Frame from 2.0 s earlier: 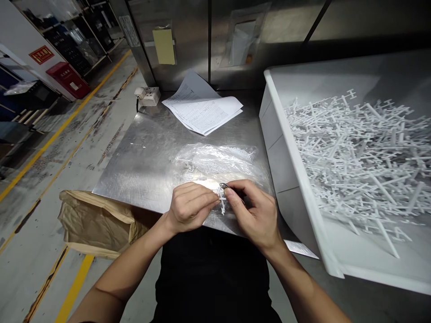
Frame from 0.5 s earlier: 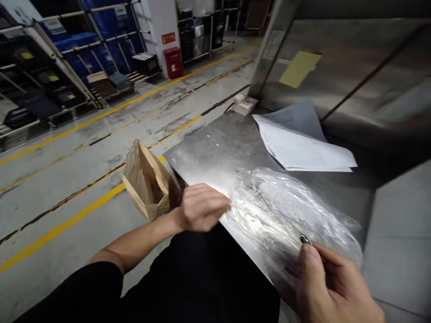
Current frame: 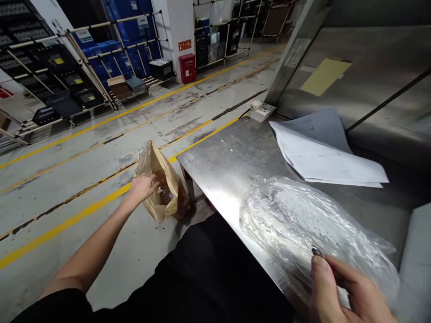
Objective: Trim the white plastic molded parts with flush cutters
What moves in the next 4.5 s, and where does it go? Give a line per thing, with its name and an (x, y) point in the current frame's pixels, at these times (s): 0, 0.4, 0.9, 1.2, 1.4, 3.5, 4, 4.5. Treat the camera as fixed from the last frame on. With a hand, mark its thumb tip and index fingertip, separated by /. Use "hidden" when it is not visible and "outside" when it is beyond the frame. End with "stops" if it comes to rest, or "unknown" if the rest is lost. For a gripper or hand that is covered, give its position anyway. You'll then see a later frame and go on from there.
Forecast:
small flush cutters: (318, 255) (321, 256) (318, 257) (324, 262) (315, 256) (314, 254) (299, 242) (299, 243)
left hand: (161, 177)/(158, 178) (217, 140)/(220, 136) (222, 141)/(224, 142) (239, 157)/(237, 159) (281, 221)/(269, 220) unknown
right hand: (317, 263)/(322, 255) (320, 257)/(320, 255) (314, 260)/(313, 255) (319, 263)/(316, 260) (313, 261)/(311, 257) (306, 246)/(311, 254) (286, 237)/(300, 249) (287, 241)/(298, 247)

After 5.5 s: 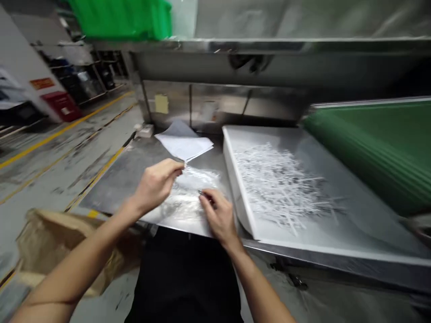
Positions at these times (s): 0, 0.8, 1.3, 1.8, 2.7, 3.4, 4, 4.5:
white plastic molded sprue: (185, 168) (185, 191) (191, 199) stops
left hand: (179, 171)/(185, 171) (184, 193)/(186, 196) (189, 198)/(188, 202) (190, 198)/(188, 204) (193, 200)/(192, 204) (190, 198)/(191, 203) (188, 200)/(188, 207) (188, 200)/(188, 208)

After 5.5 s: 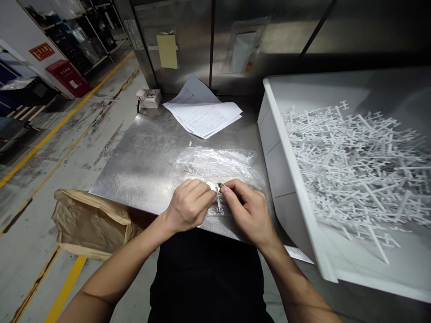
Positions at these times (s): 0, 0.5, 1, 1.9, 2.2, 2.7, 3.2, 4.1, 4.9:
small flush cutters: (222, 186) (223, 186) (218, 191) (220, 191) (219, 191) (218, 194) (220, 192) stops
white plastic molded sprue: (218, 197) (207, 190) (205, 186) (212, 190) (210, 188) (210, 189) (211, 188) (215, 194) (217, 196)
left hand: (214, 196)/(214, 199) (206, 189)/(211, 194) (202, 185)/(203, 195) (207, 186)/(209, 188) (205, 185)/(207, 189) (205, 186)/(208, 190) (207, 188)/(208, 192) (209, 194)/(212, 198) (207, 197)/(213, 202)

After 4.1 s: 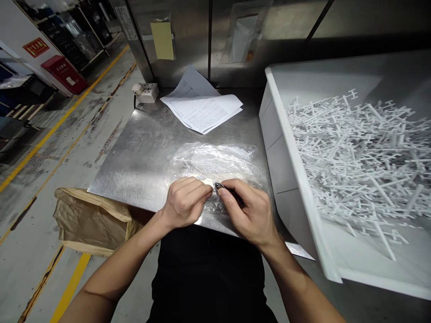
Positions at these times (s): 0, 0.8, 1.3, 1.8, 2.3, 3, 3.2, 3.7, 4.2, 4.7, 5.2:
white plastic molded sprue: (214, 191) (216, 192) (217, 195) (217, 196) (219, 195) (207, 184) stops
left hand: (208, 191)/(211, 195) (205, 194)/(212, 199) (208, 194)/(212, 197) (207, 196)/(212, 200) (210, 195)/(215, 195) (201, 183)/(207, 186) (201, 183)/(207, 185) (202, 185)/(205, 192) (202, 183)/(205, 191) stops

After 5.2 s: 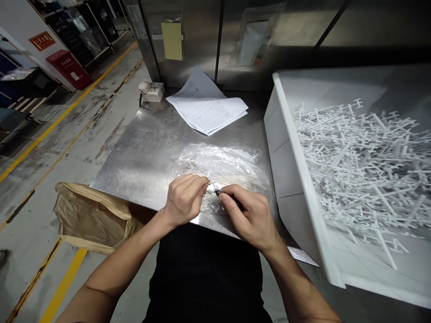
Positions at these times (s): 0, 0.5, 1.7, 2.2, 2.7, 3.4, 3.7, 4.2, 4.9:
small flush cutters: (220, 193) (228, 185) (224, 184) (219, 190) (219, 194) (216, 193) (222, 191) (210, 188) (220, 193)
left hand: (206, 184)/(210, 189) (208, 185)/(212, 187) (80, 130)/(88, 126) (130, 134)/(131, 132) (150, 138)/(148, 129) (199, 177)/(197, 183) (208, 161)/(240, 170) unknown
right hand: (223, 194)/(220, 201) (229, 187)/(227, 192) (220, 192)/(226, 187) (216, 197)/(219, 192) (216, 199)/(218, 197) (212, 191)/(218, 198) (214, 191)/(222, 196) (203, 189)/(212, 189) (213, 191)/(218, 194)

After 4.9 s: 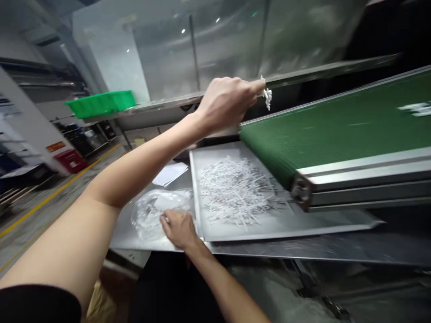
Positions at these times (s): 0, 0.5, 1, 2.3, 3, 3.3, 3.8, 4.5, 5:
small flush cutters: (166, 218) (170, 208) (167, 209) (168, 213) stops
white plastic molded sprue: (267, 95) (153, 213) (171, 226) (172, 229) stops
left hand: (251, 97)/(247, 102) (148, 215)/(153, 216) (159, 218)/(161, 219) (161, 221)/(163, 223) (158, 220)/(162, 224) (158, 220)/(161, 225) (160, 220)/(161, 226) (161, 221)/(162, 227) (161, 221)/(164, 223)
right hand: (160, 217)/(165, 220) (168, 210)/(170, 208) (166, 211)/(167, 211) (167, 213)/(168, 219) (163, 215)/(163, 217) (164, 215)/(163, 219) (164, 216)/(163, 220) (164, 215)/(164, 220) (166, 213)/(167, 220)

